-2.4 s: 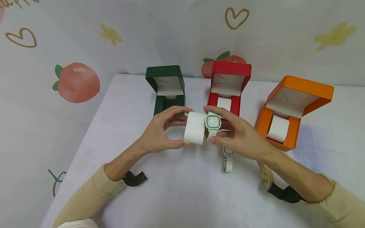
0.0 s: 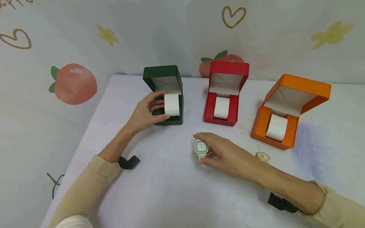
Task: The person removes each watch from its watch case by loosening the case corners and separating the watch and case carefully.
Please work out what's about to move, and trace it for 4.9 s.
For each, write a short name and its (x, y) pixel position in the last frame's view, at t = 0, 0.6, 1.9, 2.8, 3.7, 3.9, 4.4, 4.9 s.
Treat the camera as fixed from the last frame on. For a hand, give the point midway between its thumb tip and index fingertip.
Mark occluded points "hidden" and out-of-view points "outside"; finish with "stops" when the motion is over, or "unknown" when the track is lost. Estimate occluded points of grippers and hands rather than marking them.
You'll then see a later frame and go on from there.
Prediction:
mint green watch: (201, 148) (198, 149) (197, 157) (202, 151) (201, 146) (201, 144) (203, 141) (202, 140)
right hand: (195, 151) (195, 150) (192, 156) (197, 149) (197, 145) (197, 142) (201, 138) (199, 136)

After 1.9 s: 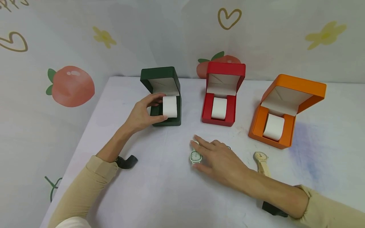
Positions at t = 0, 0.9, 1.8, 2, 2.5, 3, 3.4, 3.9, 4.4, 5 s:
mint green watch: (196, 157) (200, 152) (199, 147) (199, 145) (201, 141) (200, 141) (199, 138) (197, 137) stops
right hand: (190, 156) (195, 150) (195, 145) (195, 143) (199, 138) (197, 137) stops

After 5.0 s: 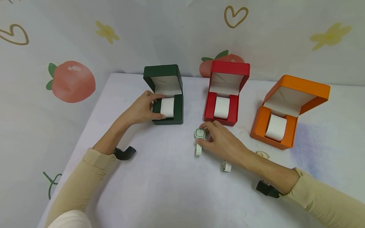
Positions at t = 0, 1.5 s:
right hand: (197, 137) (218, 130)

